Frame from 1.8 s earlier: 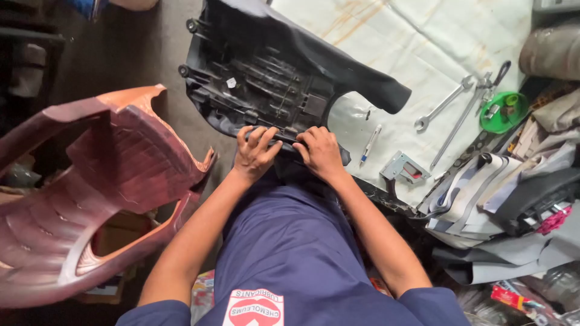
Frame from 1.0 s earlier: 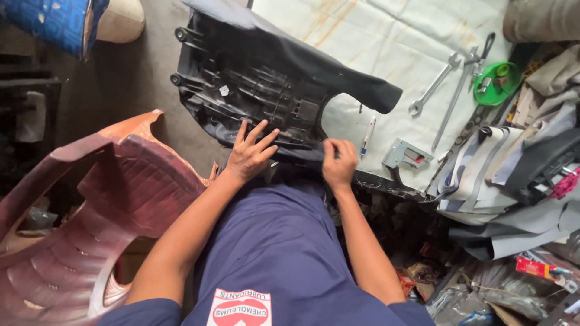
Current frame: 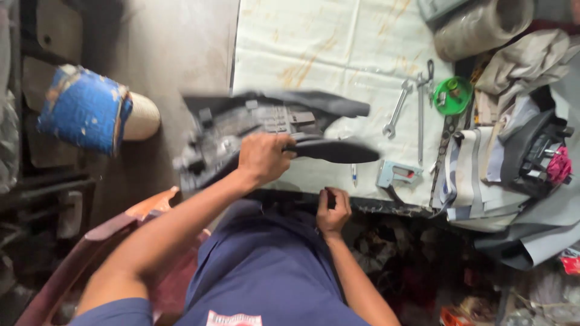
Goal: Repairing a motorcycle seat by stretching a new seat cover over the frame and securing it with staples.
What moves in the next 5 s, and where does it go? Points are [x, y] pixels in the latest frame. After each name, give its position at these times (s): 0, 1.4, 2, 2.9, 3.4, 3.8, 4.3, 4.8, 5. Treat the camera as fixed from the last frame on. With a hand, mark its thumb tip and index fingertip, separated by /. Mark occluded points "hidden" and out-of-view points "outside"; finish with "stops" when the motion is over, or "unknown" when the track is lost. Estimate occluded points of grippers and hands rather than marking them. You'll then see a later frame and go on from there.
motorcycle seat with dark grey cover: [263, 131] [304, 139] [261, 174] [258, 167] [255, 155] [269, 156] [264, 154] [250, 150] [255, 153]
left hand: [292, 156]/[292, 146] [254, 97]/[226, 87] [199, 138]/[214, 145] [218, 142]/[222, 137] [210, 126]/[211, 130] [210, 120]/[208, 132] [231, 137]/[224, 131] [217, 123]/[212, 127] [214, 121]/[211, 130]
right hand: [319, 191]/[325, 186] [344, 136]/[371, 117] [264, 165]/[274, 136] [223, 145]/[224, 136] [225, 126]/[227, 122] [220, 121]/[226, 120] [236, 126]/[237, 120] [228, 119]/[223, 115] [232, 118]/[236, 115]

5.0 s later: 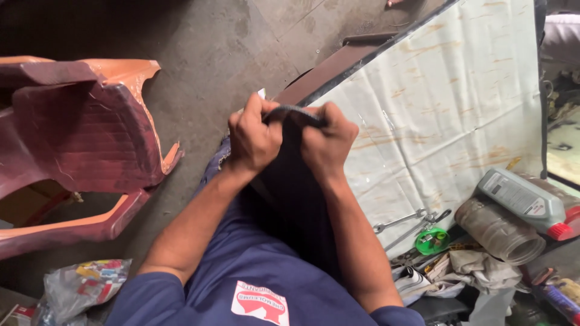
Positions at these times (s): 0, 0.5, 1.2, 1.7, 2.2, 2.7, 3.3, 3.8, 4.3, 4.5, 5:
motorcycle seat with dark grey cover: [295, 186] [300, 212] [312, 222] [375, 181] [396, 279] [348, 289] outside outside outside [334, 318] [348, 301]
left hand: [284, 104]/[271, 108] [278, 116]/[263, 110] [305, 146]/[272, 125] [351, 155]/[345, 121] [294, 239]/[321, 222] [345, 295]/[342, 248] [374, 304]/[367, 285] outside/[369, 308] [402, 315]/[427, 309] [407, 280]/[434, 275] [411, 276]/[434, 270]
right hand: [304, 116]/[312, 120] [290, 131]/[303, 133] [329, 118]/[329, 109] [310, 236]/[333, 236] outside [384, 298]/[373, 267] outside [340, 312]/[346, 320] [349, 291]/[355, 295] [366, 301]/[369, 303] [314, 212]/[342, 216]

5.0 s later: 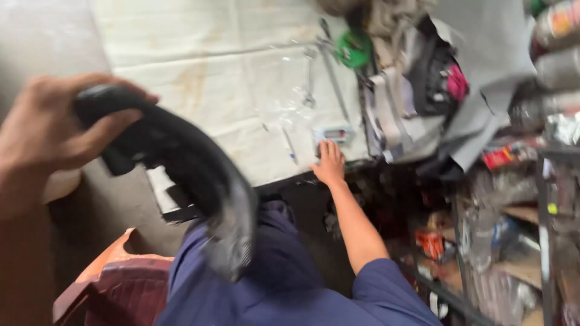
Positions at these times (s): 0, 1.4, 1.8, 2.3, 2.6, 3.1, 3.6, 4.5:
motorcycle seat with dark grey cover: [186, 168] [233, 209] [220, 193] [185, 106] [251, 67] [238, 130] [234, 145] [231, 133]
silver staple gun: [333, 138] [260, 148] [317, 151] [316, 129] stops
left hand: [135, 116]/[146, 97] [222, 124]/[217, 113] [198, 122]/[201, 110] [90, 61]/[66, 22] [334, 152]/[280, 123] [239, 92]/[204, 69] [224, 128]/[191, 137] [205, 118]/[197, 114]
right hand: [311, 166]/[323, 142] [258, 158]/[265, 152] [329, 167]/[319, 148] [290, 143]/[297, 129] [317, 145]/[302, 141] [272, 134]/[279, 131] [262, 172]/[268, 136] [244, 150]/[222, 123]

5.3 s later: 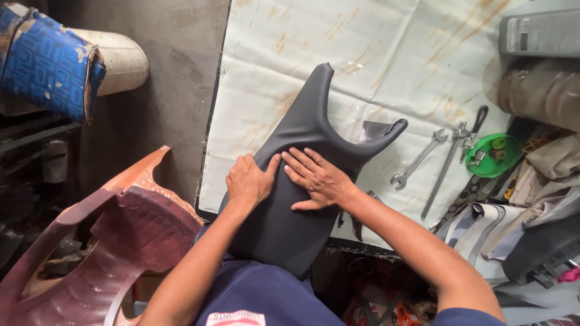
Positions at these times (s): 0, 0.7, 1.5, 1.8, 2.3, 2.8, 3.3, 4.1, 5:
motorcycle seat with dark grey cover: [295, 181] [297, 201] [279, 220] [266, 216] [264, 213] [266, 208] [270, 208] [268, 209] [288, 257]
left hand: [278, 156]/[253, 164] [274, 157]/[250, 159] [292, 178]/[255, 162] [298, 179]/[262, 157] [294, 172]/[277, 164] [295, 163]/[287, 162] [296, 164]/[289, 162] [292, 169]/[261, 155] [310, 243]/[282, 220]
right hand: [291, 207]/[287, 163] [296, 175]/[292, 134] [295, 172]/[328, 157] [300, 180]/[334, 176] [292, 175]/[327, 168] [275, 251]/[280, 229] [278, 218]/[297, 188] [290, 219]/[302, 173] [323, 251]/[354, 235]

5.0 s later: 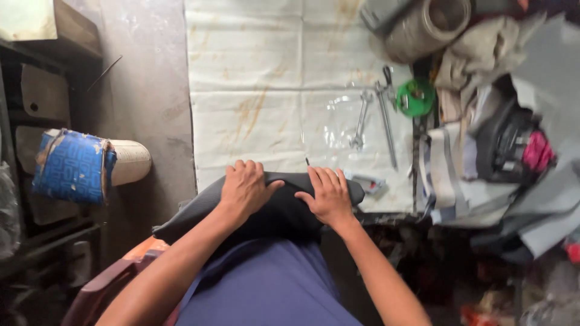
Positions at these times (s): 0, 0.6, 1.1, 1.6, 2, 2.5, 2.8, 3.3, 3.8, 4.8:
motorcycle seat with dark grey cover: [270, 206] [278, 229] [285, 228] [286, 230] [278, 231] [286, 223] [288, 230] [285, 233] [273, 229] [282, 231]
left hand: [283, 185]/[255, 176] [286, 213]/[257, 214] [287, 206]/[264, 216] [283, 200]/[268, 215] [280, 191]/[268, 206] [281, 193]/[268, 209] [284, 203]/[270, 218] [281, 256]/[283, 231] [273, 251]/[278, 229] [283, 248]/[288, 227]
right hand: [298, 192]/[315, 165] [302, 207]/[320, 207] [305, 207]/[321, 217] [302, 211]/[307, 210] [294, 251]/[288, 240] [276, 238]/[292, 208] [289, 229]/[299, 208] [293, 226]/[298, 217] [293, 228]/[300, 220] [293, 226]/[296, 227]

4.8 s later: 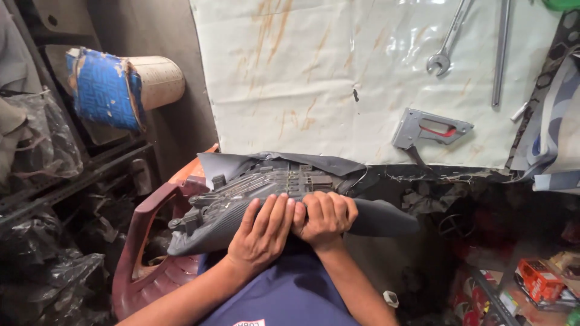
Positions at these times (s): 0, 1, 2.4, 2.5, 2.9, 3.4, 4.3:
motorcycle seat with dark grey cover: [285, 204] [277, 210] [284, 160] [287, 161] [282, 170] [279, 168] [262, 126]
left hand: [284, 225]/[291, 201] [292, 214]/[293, 193] [322, 109]/[291, 112] [319, 108]/[293, 114] [320, 137]/[294, 141] [289, 174]/[280, 143] [283, 184]/[297, 169]
right hand: [299, 198]/[306, 198] [303, 192]/[306, 183] [307, 132]/[334, 101] [316, 133]/[331, 108] [305, 144]/[305, 127] [294, 137]/[302, 146] [330, 152]/[343, 160]

